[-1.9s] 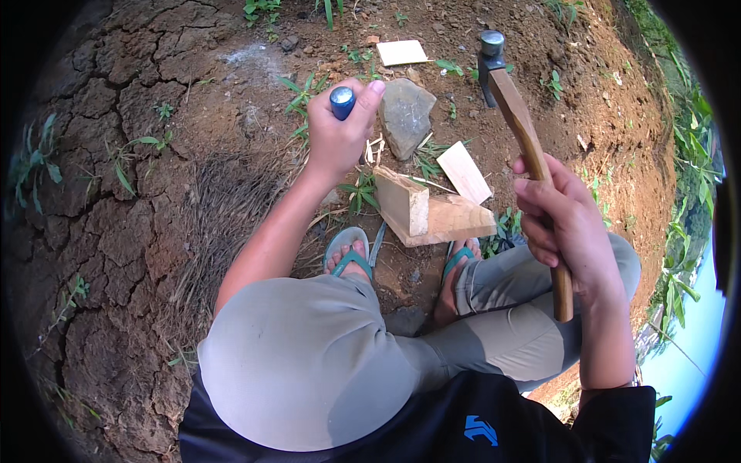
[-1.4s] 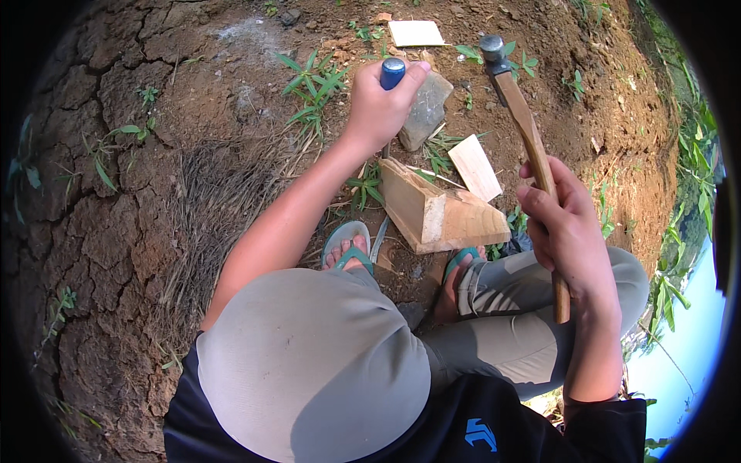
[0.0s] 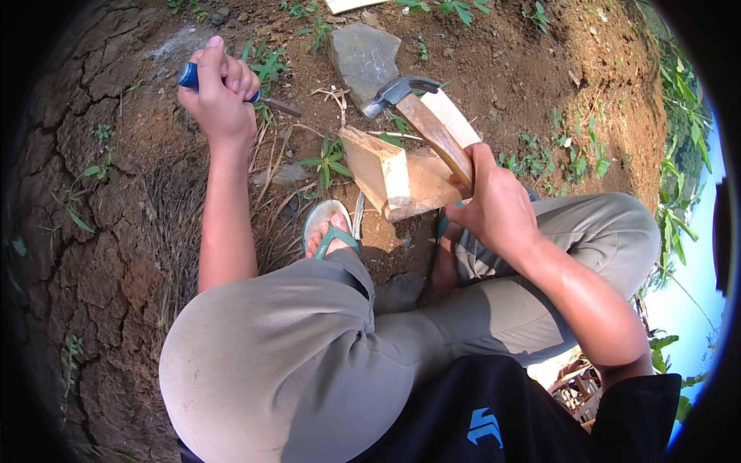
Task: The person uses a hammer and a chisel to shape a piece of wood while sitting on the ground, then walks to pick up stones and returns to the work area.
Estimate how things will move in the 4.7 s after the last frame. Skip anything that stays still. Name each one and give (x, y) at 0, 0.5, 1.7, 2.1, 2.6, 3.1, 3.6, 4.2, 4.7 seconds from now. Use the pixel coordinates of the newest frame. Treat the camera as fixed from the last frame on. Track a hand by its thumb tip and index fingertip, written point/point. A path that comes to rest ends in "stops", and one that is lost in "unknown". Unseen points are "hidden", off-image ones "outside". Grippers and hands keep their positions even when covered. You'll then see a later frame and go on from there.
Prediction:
claw hammer with wooden handle: (431, 130) (400, 185) (387, 251) (395, 242) (401, 229) (363, 265) (371, 243) (377, 229) (380, 239)
blue-handled chisel: (226, 89) (203, 92) (214, 97) (238, 92) (229, 87) (187, 107) (192, 104) (211, 102) (222, 106)
L-shaped wooden block: (399, 179) (402, 211) (412, 216) (411, 209) (407, 198) (397, 233) (413, 229) (418, 216) (425, 224)
left hand: (216, 39)/(219, 73) (186, 42)/(193, 78) (204, 46)/(210, 89) (239, 41)/(242, 83) (230, 38)/(233, 77) (161, 67)/(176, 99) (166, 57)/(180, 93) (193, 55)/(201, 92) (204, 59)/(214, 95)
right hand: (460, 208)/(474, 163) (437, 248)/(449, 207) (425, 279)/(433, 252) (425, 279)/(437, 251) (429, 277)/(443, 247) (414, 301)/(421, 270) (425, 273)/(430, 259) (426, 257)/(427, 241) (431, 264)/(429, 252)

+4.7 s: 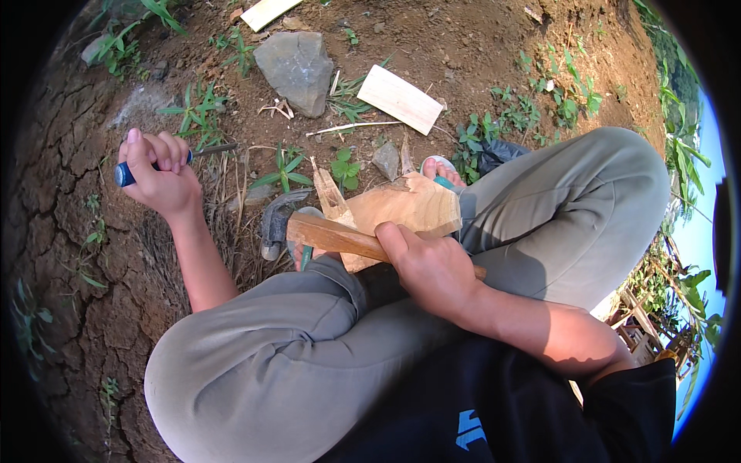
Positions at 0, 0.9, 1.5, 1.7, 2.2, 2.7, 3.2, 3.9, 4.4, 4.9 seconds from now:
claw hammer with wooden handle: (342, 238) (434, 113) (391, 80) (380, 58) (381, 74) outside (367, 60) (376, 81) (353, 110) (348, 127)
blue-handled chisel: (160, 164) (195, 152) (286, 115) (286, 111) (303, 113) (297, 112) (302, 114) (315, 115) (294, 105) (304, 109)
left hand: (132, 134)/(151, 159) (205, 106)/(216, 142) (313, 91)/(310, 128) (314, 87)/(308, 123) (334, 94)/(330, 118) (330, 92)/(321, 119) (335, 95)/(325, 121) (339, 98)/(333, 124) (322, 94)/(320, 112) (330, 89)/(328, 105)
right hand: (403, 253)/(395, 241) (422, 204)/(446, 173) (432, 146)/(436, 108) (422, 140)/(427, 83) (439, 127)/(442, 87) (395, 43)/(393, 1) (412, 112)/(415, 83) (408, 160)/(405, 101) (403, 159)/(388, 106) (400, 168)/(379, 116)

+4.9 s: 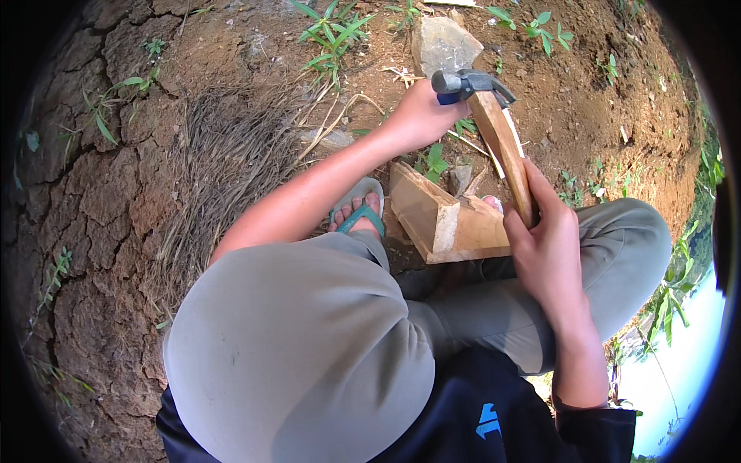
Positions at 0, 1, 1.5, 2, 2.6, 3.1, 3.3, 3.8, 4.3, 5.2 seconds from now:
claw hammer with wooden handle: (500, 145) (531, 132) (572, 158) (519, 159) (647, 75) hidden hidden hidden hidden hidden
blue-handled chisel: (446, 97) (442, 116) (375, 56) (262, 13) hidden hidden hidden hidden hidden hidden
left hand: (483, 100)/(465, 108) (473, 118)/(451, 129) (404, 19)/(390, 51) outside unknown
right hand: (521, 202)/(528, 154) (531, 203)/(545, 157) (556, 206)/(554, 180) (508, 247)/(542, 207) (637, 142)/(628, 127) unknown

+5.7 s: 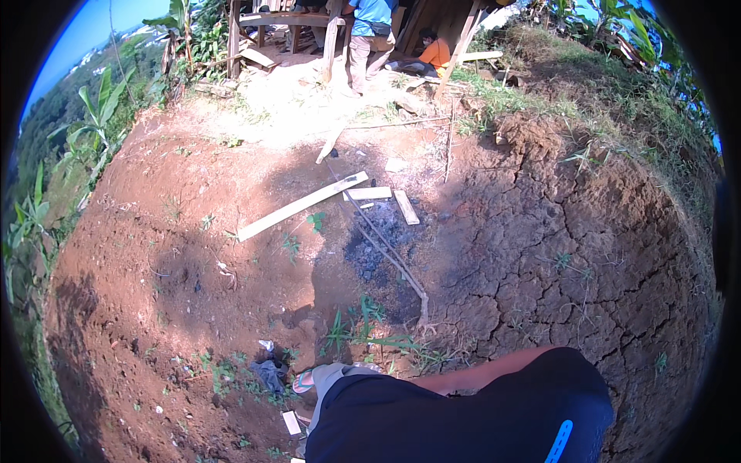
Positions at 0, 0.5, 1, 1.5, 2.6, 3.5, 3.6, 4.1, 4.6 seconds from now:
claw hammer with wooden handle: outside outside (229, 459) outside outside outside outside outside outside
left hand: outside (242, 454)/(251, 459) (244, 456)/(247, 458) outside outside outside outside outside outside

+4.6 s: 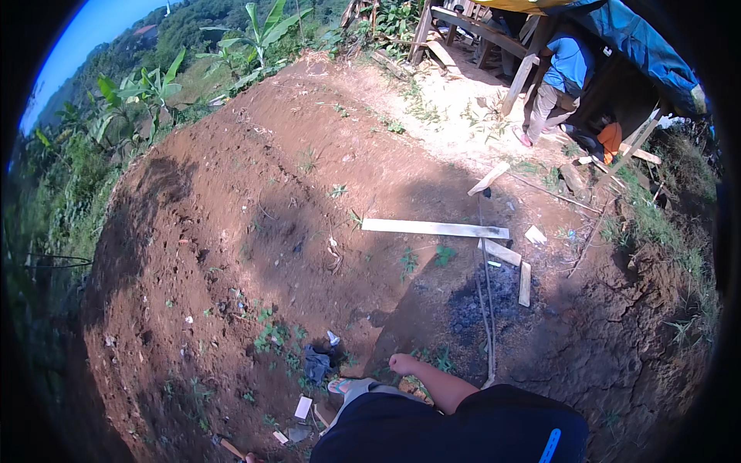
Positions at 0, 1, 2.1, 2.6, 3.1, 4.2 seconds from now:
claw hammer with wooden handle: (232, 449) outside outside outside outside outside
left hand: (249, 454)/(252, 457) (244, 459)/(250, 462) outside outside outside outside
right hand: (389, 368)/(389, 364) (391, 356)/(391, 351) (446, 383)/(444, 376) (443, 395)/(439, 390) (409, 393)/(405, 390) (328, 335)/(326, 334)

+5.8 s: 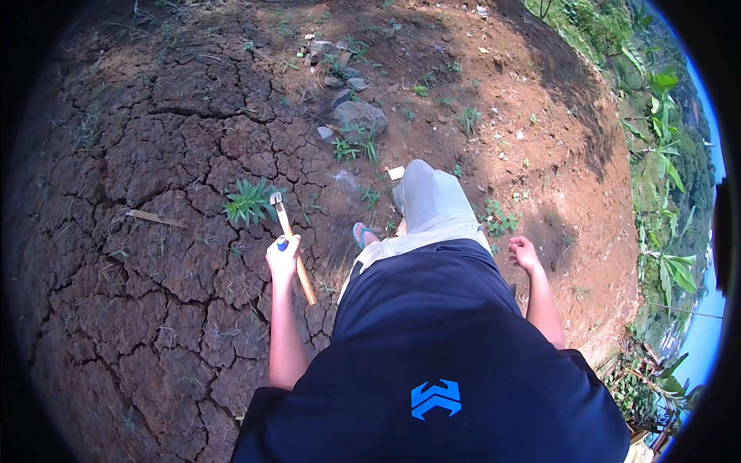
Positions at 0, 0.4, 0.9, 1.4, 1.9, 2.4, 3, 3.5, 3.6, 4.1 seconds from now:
claw hammer with wooden handle: (292, 245) (284, 211) (290, 135) (308, 109) (316, 147) (318, 157) (318, 154) (319, 158) (318, 160) (312, 153)
blue-handled chisel: (282, 245) (274, 210) (280, 135) (301, 109) (312, 148) (314, 159) (315, 156) (315, 160) (315, 162) (308, 155)
long flat gray stone: (343, 98) (343, 98) (343, 98) (343, 98) (343, 98) (343, 98) (343, 98) (342, 102) (342, 102) (350, 71)
left hand: (298, 235)/(297, 245) (289, 199)/(289, 208) (291, 127)/(292, 137) (311, 107)/(308, 112) (320, 146)/(316, 150) (322, 157)/(319, 160) (323, 154)/(319, 157) (323, 158)/(319, 161) (323, 159)/(318, 163) (315, 152)/(313, 155)
right hand: (511, 245)/(510, 240) (495, 178)/(494, 173) (486, 74)/(485, 73) (419, 83)/(417, 82) (362, 68)/(364, 69) (348, 73)/(352, 68) (349, 74)/(355, 65) (346, 102)/(338, 99) (347, 102)/(340, 100) (355, 70)/(353, 68)

